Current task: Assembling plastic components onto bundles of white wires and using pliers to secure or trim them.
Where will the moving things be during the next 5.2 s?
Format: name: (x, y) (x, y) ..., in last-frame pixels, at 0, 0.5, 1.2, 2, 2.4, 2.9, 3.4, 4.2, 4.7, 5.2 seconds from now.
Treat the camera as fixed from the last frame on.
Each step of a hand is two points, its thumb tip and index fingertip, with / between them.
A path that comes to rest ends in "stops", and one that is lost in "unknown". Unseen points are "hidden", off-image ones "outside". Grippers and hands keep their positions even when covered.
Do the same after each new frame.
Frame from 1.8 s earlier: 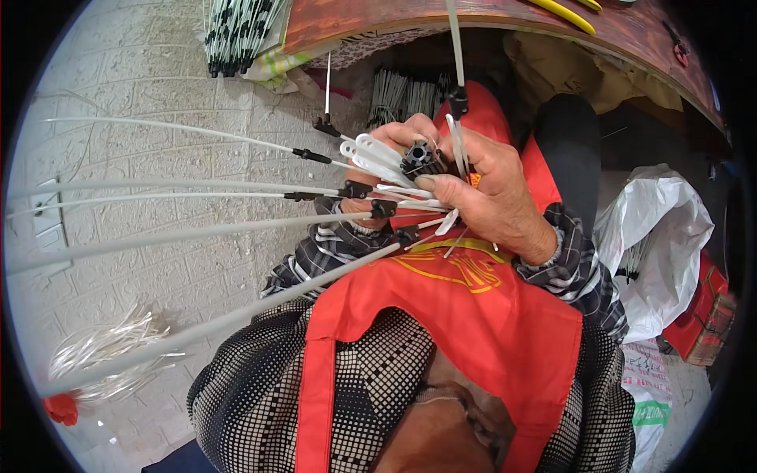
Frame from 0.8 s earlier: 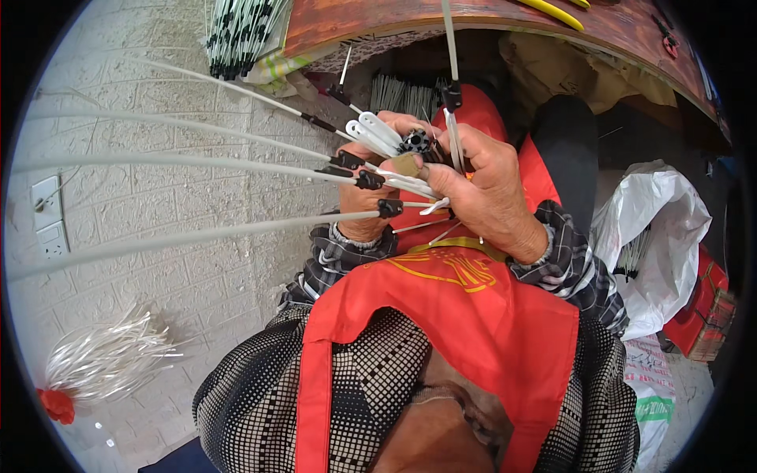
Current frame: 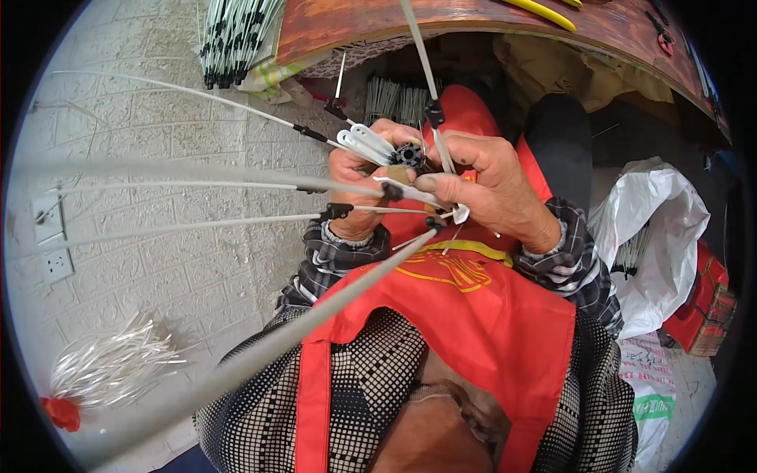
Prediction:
white umbrella rib assembly with black hub: (400, 163) (399, 166) (397, 173) (397, 177) (394, 182) (393, 179) (390, 166) (393, 145) (406, 146) (432, 144)
left hand: (415, 175)/(415, 142) (409, 174)/(413, 147) (400, 193)/(416, 156) (385, 183)/(415, 152) (389, 190)/(417, 162) (392, 191)/(417, 157) (389, 175)/(413, 143) (397, 154)/(402, 132) (408, 166)/(408, 148) (378, 162)/(398, 114)
right hand: (429, 183)/(431, 171) (426, 173)/(435, 165) (424, 178)/(437, 176) (429, 179)/(431, 172) (429, 186)/(433, 181) (430, 184)/(434, 184) (429, 163)/(425, 155) (434, 168)/(418, 147) (418, 168)/(424, 145) (448, 160)/(450, 138)

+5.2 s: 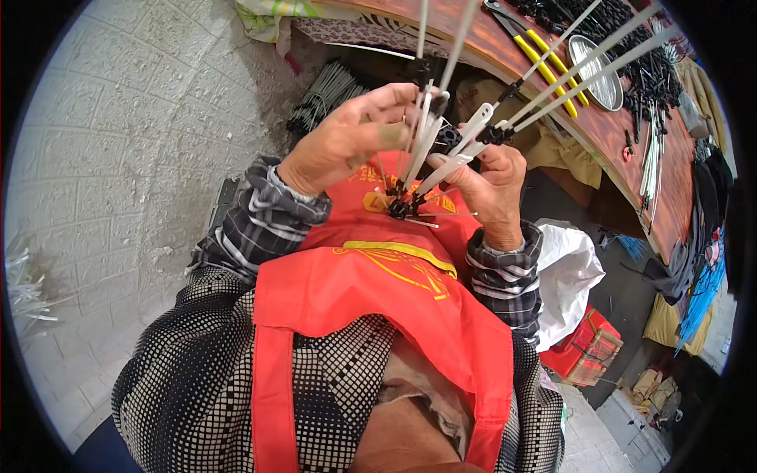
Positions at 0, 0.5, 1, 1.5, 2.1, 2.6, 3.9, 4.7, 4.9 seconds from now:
white umbrella rib assembly with black hub: (442, 142) (436, 142) (426, 145) (415, 143) (412, 143) (408, 153) (403, 161) stops
left hand: (410, 133)/(430, 103) (410, 164)/(431, 127) (408, 149)/(419, 131) (408, 140)/(415, 127) (409, 149)/(413, 135) (407, 151)/(407, 149) (407, 168)/(406, 145) (404, 175)/(400, 147) (405, 181)/(401, 146)
right hand: (438, 161)/(446, 144) (427, 171)/(440, 142) (416, 171)/(433, 149) (413, 165)/(429, 147) (421, 167)/(438, 156) (425, 176)/(435, 164) (423, 181)/(431, 166) stops

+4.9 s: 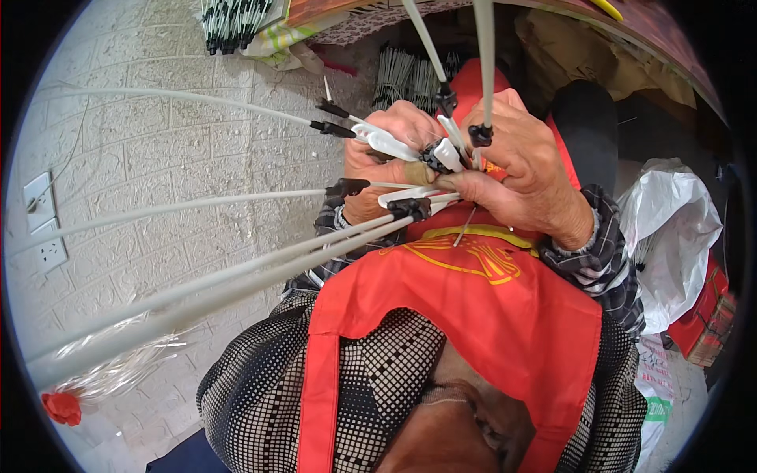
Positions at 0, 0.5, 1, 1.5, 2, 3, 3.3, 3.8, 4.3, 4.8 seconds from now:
white umbrella rib assembly with black hub: (428, 161) (431, 162) (427, 162) (432, 152) (433, 146) (430, 145) (433, 145) (436, 141) (439, 143) (432, 156)
left hand: (436, 178)/(416, 143) (432, 185)/(443, 144) (433, 183)/(432, 143) (438, 167)/(427, 135) (433, 154)/(421, 127) (427, 136)/(426, 125) (423, 142)/(420, 133) (419, 137)/(420, 129) (425, 140)/(431, 125) (418, 159)/(427, 136)
right hand: (460, 176)/(458, 159) (456, 182)/(458, 156) (455, 181)/(455, 155) (461, 170)/(458, 145) (461, 166)/(464, 142) (459, 162)/(463, 139) (460, 160)/(463, 138) (463, 159)/(461, 137) (470, 160)/(468, 139) (455, 175)/(456, 155)

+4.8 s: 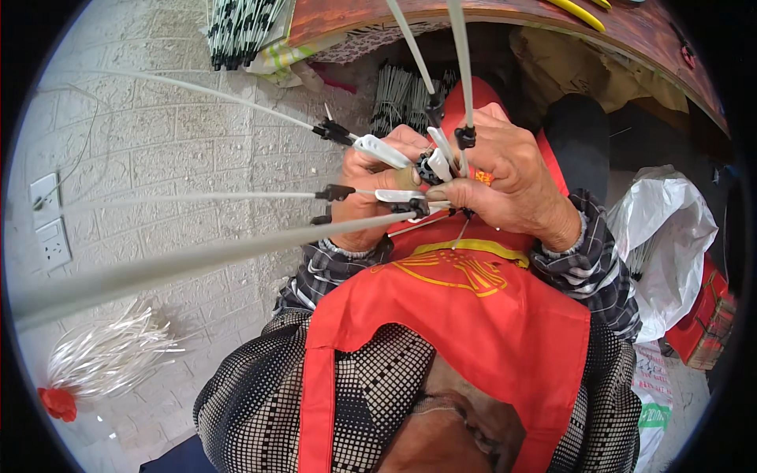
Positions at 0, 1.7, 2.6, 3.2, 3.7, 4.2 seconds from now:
white umbrella rib assembly with black hub: (423, 173) (396, 177) (383, 188) (387, 189) (337, 173) (335, 180)
yellow-handled pliers: (575, 7) (575, 7) (575, 7) (575, 7) (575, 7) outside
left hand: (411, 175)/(419, 154) (393, 165)/(424, 151) (354, 181)/(412, 156) (367, 171)/(417, 137) (308, 157)/(371, 98) (317, 162)/(372, 116)
right hand: (446, 190)/(446, 172) (426, 196)/(434, 162) (420, 168)/(415, 161) (428, 158)/(422, 148) (480, 77)/(479, 69) outside

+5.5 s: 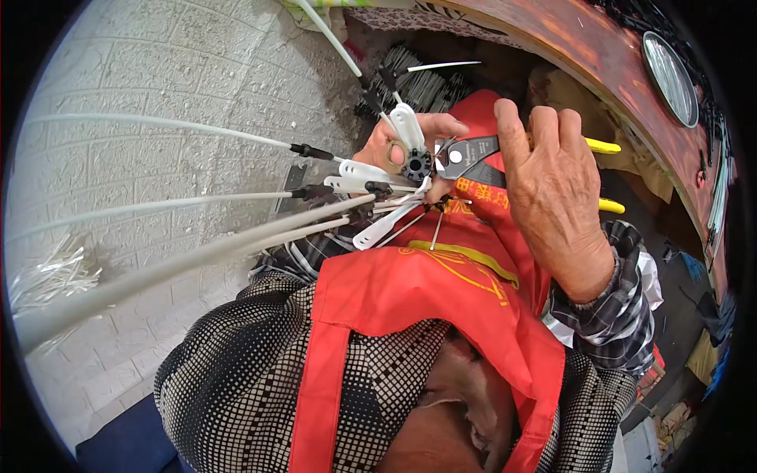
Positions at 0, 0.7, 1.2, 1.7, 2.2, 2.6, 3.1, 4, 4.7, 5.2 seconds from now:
white umbrella rib assembly with black hub: (405, 173) (400, 155) (395, 157) (389, 159) (380, 169) (381, 174) (391, 192) (381, 197) (381, 193) (390, 208)
yellow-handled pliers: (515, 163) (514, 162) (499, 164) (501, 150) (495, 163) (487, 158) (488, 188) (476, 200) (480, 196) (483, 227)
left hand: (382, 148)/(461, 126) (392, 126)/(454, 104) (374, 136)/(437, 115) (366, 138)/(436, 120) (357, 152)/(434, 132) (351, 161)/(438, 131) (353, 188)/(438, 170) (344, 204)/(418, 195) (335, 195)/(418, 178) (356, 206)/(439, 197)
right hand: (523, 153)/(507, 101) (521, 155)/(524, 144) (505, 164)/(506, 148) (509, 147)/(504, 97) (516, 153)/(500, 118) (503, 166)/(488, 149) (513, 241)/(495, 209) (502, 224)/(482, 175) (508, 237)/(492, 179) (498, 282)/(474, 235)

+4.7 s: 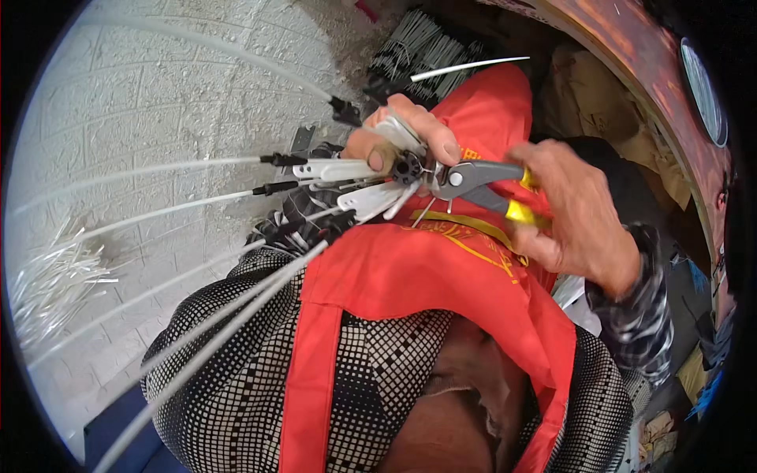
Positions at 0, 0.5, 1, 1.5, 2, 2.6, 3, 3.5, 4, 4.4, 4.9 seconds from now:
white umbrella rib assembly with black hub: (396, 173) (406, 191) (392, 163) (399, 167) (411, 174) (427, 209) (413, 201) (410, 202) (414, 218) (410, 207) (416, 211)
yellow-handled pliers: (506, 190) (504, 224) (503, 176) (507, 185) (522, 174) (534, 187) (520, 174) (517, 197) (515, 207) (513, 198) (522, 192)
left hand: (346, 171)/(439, 160) (367, 187)/(460, 182) (362, 156)/(452, 146) (358, 167)/(446, 158) (375, 168)/(471, 138) (383, 218)/(471, 190) (384, 202)/(489, 145) (384, 212)/(482, 169) (387, 230)/(472, 197) (365, 211)/(465, 182) (373, 218)/(460, 195)
right hand: (527, 232)/(519, 169) (511, 279)/(492, 224) (511, 210)/(522, 139) (527, 215)/(518, 159) (533, 157)/(537, 144) (554, 170)/(553, 163) (524, 160)/(533, 153) (522, 194)/(526, 182) (509, 207)/(512, 189) (518, 201)/(501, 153) (527, 181)/(533, 166)

